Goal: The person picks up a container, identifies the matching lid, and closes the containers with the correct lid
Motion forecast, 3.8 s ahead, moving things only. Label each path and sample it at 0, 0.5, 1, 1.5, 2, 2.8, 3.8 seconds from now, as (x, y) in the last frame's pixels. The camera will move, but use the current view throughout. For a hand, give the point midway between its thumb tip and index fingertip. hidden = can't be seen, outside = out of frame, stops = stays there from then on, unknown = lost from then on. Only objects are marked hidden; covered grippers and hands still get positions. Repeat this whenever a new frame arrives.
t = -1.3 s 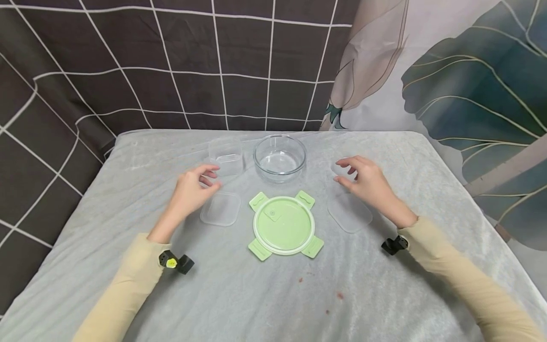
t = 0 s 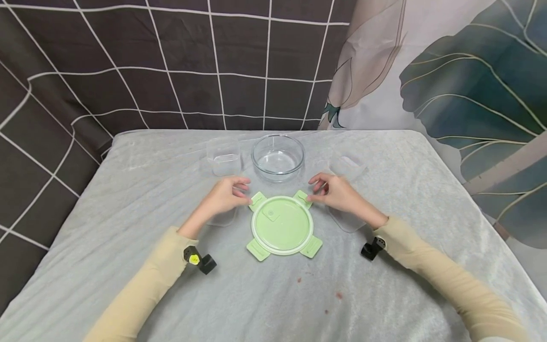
round green lid with four clips: (282, 225) (282, 225) (282, 225) (282, 225) (282, 225) (283, 224) (286, 215)

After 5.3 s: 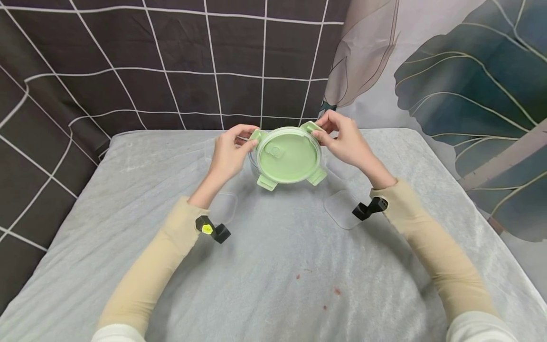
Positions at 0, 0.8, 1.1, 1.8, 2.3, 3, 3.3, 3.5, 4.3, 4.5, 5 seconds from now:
round green lid with four clips: (288, 156) (288, 130) (283, 124) (279, 130) (277, 136) (275, 141) (276, 144) (276, 145) (275, 151) stops
left hand: (260, 134) (259, 112) (255, 116) (255, 137) (255, 148) (255, 157) (256, 161) (254, 163) (255, 170) stops
right hand: (319, 130) (322, 110) (319, 112) (312, 136) (305, 144) (304, 155) (306, 161) (305, 163) (304, 170) stops

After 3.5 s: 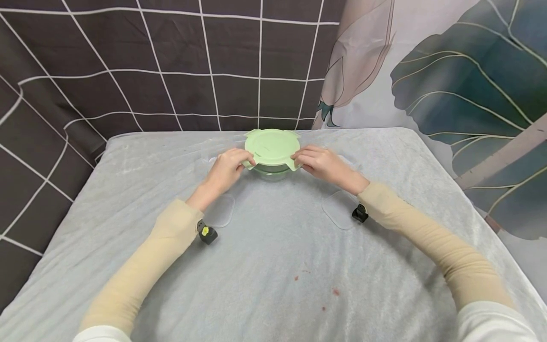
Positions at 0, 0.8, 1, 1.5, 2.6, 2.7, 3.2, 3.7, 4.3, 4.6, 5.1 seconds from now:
left hand: (251, 165) (252, 171) (252, 171) (252, 172) (279, 157) (279, 157) unknown
right hand: (302, 164) (302, 170) (302, 171) (303, 171) (290, 141) (290, 138) (287, 133) (289, 134) stops

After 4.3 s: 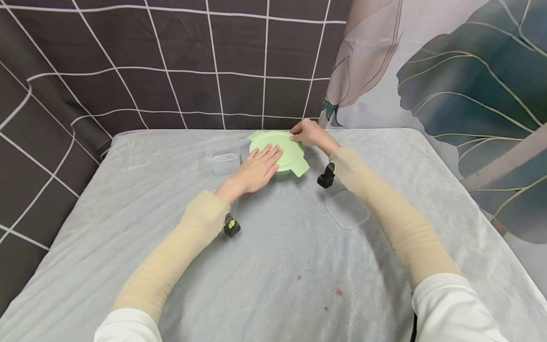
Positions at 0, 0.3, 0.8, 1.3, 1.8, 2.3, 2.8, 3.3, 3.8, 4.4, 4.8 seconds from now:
right hand: (294, 135) (294, 135) (295, 135) (296, 137) (298, 139) (299, 141) (298, 137) (286, 132) (274, 133) (265, 137) (266, 139)

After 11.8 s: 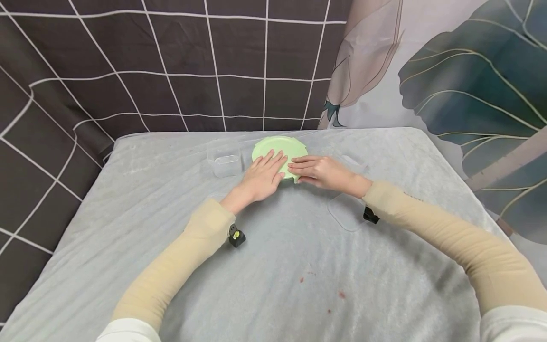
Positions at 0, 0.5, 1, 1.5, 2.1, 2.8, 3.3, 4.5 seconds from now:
left hand: (289, 164) (289, 164) (289, 164) (288, 166) (277, 173) (266, 177) stops
right hand: (298, 177) (296, 167) (288, 148) (283, 146) (282, 147) unknown

